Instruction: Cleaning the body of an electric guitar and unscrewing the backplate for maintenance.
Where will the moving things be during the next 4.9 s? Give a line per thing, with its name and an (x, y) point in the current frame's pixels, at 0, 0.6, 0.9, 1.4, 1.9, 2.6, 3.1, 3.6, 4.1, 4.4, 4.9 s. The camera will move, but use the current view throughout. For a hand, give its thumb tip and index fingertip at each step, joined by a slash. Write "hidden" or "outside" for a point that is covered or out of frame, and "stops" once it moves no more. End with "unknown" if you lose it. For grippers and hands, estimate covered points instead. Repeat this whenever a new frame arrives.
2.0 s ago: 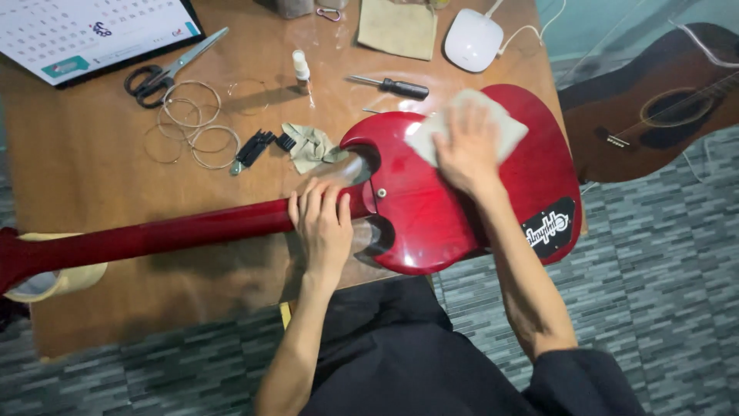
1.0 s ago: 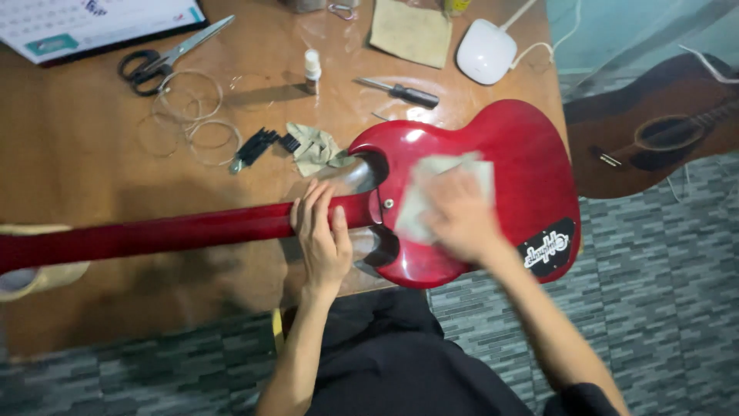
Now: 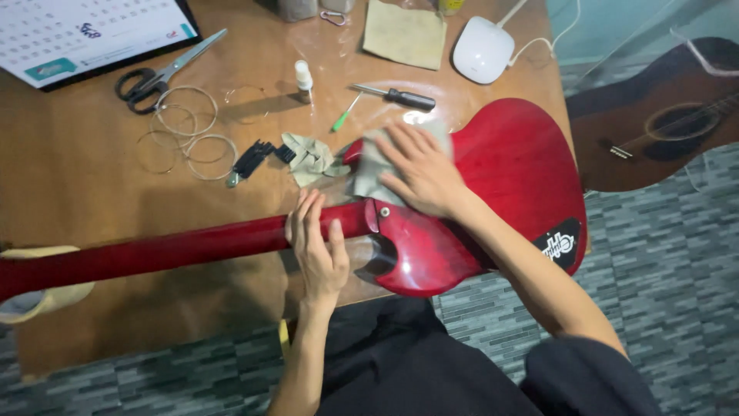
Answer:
pale grey polishing cloth: (398, 162) (512, 180) (438, 185) (408, 245) (457, 229) (420, 244) (391, 246) (374, 208) (469, 209) (432, 236) (467, 192)
left hand: (337, 221)/(324, 197) (344, 221)/(331, 197) (335, 221)/(325, 194) (330, 221)/(324, 195) (323, 222)/(321, 193) (333, 235)/(334, 215) (330, 250)/(332, 233) (332, 249)/(335, 232) (376, 273)/(365, 249) (402, 253)/(371, 203) (417, 257)/(374, 202)
right hand: (382, 181)/(375, 142) (497, 192)/(500, 170) (406, 204)/(399, 169) (372, 278)/(376, 241) (423, 241)/(450, 207) (389, 274)/(394, 233) (356, 271)/(366, 233) (352, 227)/(359, 189) (418, 228)/(442, 196) (403, 281)/(391, 244) (437, 218)/(434, 196)

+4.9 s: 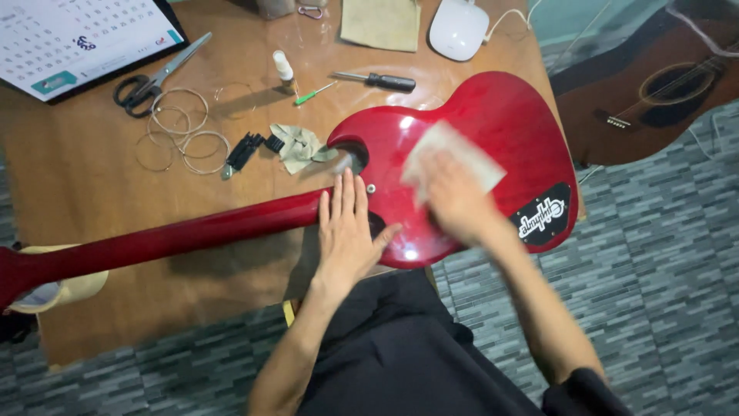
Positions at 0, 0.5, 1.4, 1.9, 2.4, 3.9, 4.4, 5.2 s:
pale grey polishing cloth: (453, 165) (411, 140) (516, 128) (429, 220) (442, 267) (427, 202) (483, 154) (425, 223)
left hand: (405, 229)/(360, 180) (404, 238)/(363, 191) (373, 235)/(345, 186) (429, 223)/(425, 186) (420, 258)/(415, 243) (323, 187)/(306, 184) (319, 183)/(308, 187) (313, 184)/(309, 187)
right hand: (426, 194)/(422, 173) (383, 171)/(374, 149) (481, 134)/(486, 112) (466, 198)/(437, 182) (481, 251)/(482, 224) (402, 200)/(412, 159) (464, 140)/(474, 108) (398, 248)/(390, 205)

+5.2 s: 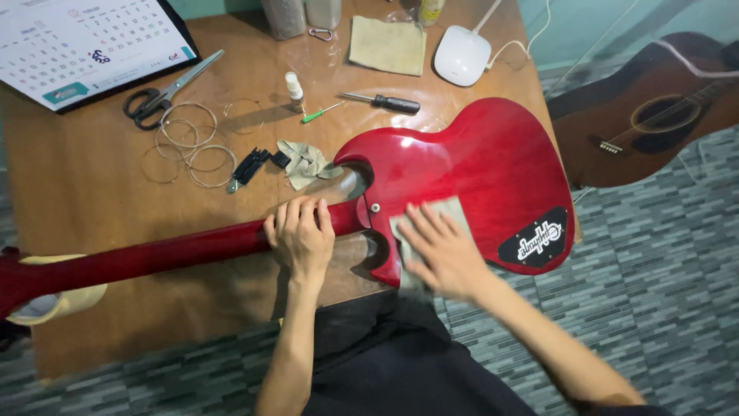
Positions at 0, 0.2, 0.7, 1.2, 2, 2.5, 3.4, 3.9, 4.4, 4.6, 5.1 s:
pale grey polishing cloth: (431, 243) (394, 159) (446, 136) (478, 137) (533, 212) (519, 170) (450, 243) (413, 232) (449, 96) stops
black-handled screwdriver: (382, 102) (382, 102) (382, 102) (382, 102) (382, 102) (382, 102) (382, 102) (382, 102) (376, 98) (407, 106) (475, 283)
left hand: (322, 201)/(318, 204) (341, 204)/(337, 191) (434, 246)/(424, 215) (436, 231)/(427, 201) (493, 198)/(485, 156) (442, 286)/(447, 266) (397, 249)/(402, 230) (388, 238)/(385, 214) (364, 241)/(362, 220) (364, 193)/(349, 169) (402, 261)/(402, 254)
right hand: (404, 266)/(397, 224) (370, 149)/(376, 107) (423, 126)/(435, 95) (458, 125)/(477, 99) (524, 198)/(554, 182) (508, 156)/(532, 134) (429, 236)/(433, 199) (426, 194)/(419, 187) (379, 106)/(382, 95) (403, 122)/(400, 98) (453, 289)/(462, 260)

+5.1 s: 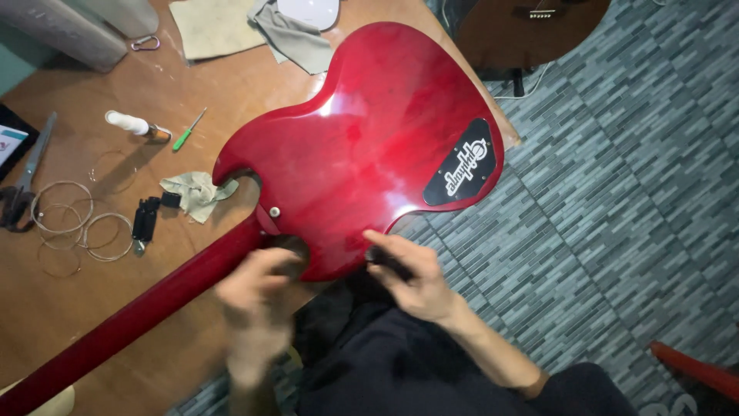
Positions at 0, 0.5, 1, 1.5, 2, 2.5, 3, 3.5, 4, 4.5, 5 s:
black-handled screwdriver: (381, 257) (396, 289) (383, 293) (385, 293) (454, 221) (499, 149) (470, 149) (473, 151) (465, 150) (460, 148) (458, 152)
left hand: (285, 274)/(296, 258) (370, 291)/(353, 288) (378, 294)/(374, 279) (356, 302)/(351, 302) (425, 243)/(429, 237) (424, 181)/(424, 170) (437, 176)/(437, 154) (457, 172)/(461, 164) (453, 171)/(453, 163) (447, 163)/(455, 160) (446, 168)/(462, 160)
right hand: (370, 267)/(366, 235) (406, 300)/(392, 273) (392, 298)/(384, 297) (390, 302)/(377, 295) (465, 221)/(469, 197) (502, 145)/(513, 135) (462, 151)/(478, 138) (451, 132)/(494, 136) (451, 146)/(502, 153) (458, 152)/(468, 144) (461, 168)/(450, 141)

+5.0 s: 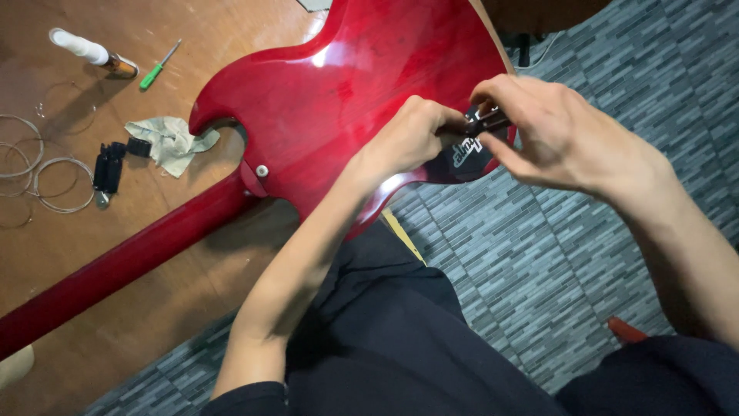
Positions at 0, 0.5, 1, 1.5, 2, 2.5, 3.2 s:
black-handled screwdriver: (483, 120) (480, 117) (479, 117) (476, 119) (484, 120) (477, 118) (495, 105)
left hand: (459, 138)/(478, 131) (453, 143)/(460, 139) (460, 141)/(480, 139) (458, 140)/(474, 128) (444, 136)/(452, 136) (456, 137)/(450, 135) (444, 125)/(451, 125)
right hand: (482, 140)/(476, 107) (450, 147)/(485, 98) (453, 110)/(501, 109) (480, 139)/(484, 115) (467, 121)/(525, 119) (469, 142)/(469, 93) (482, 118)/(499, 68)

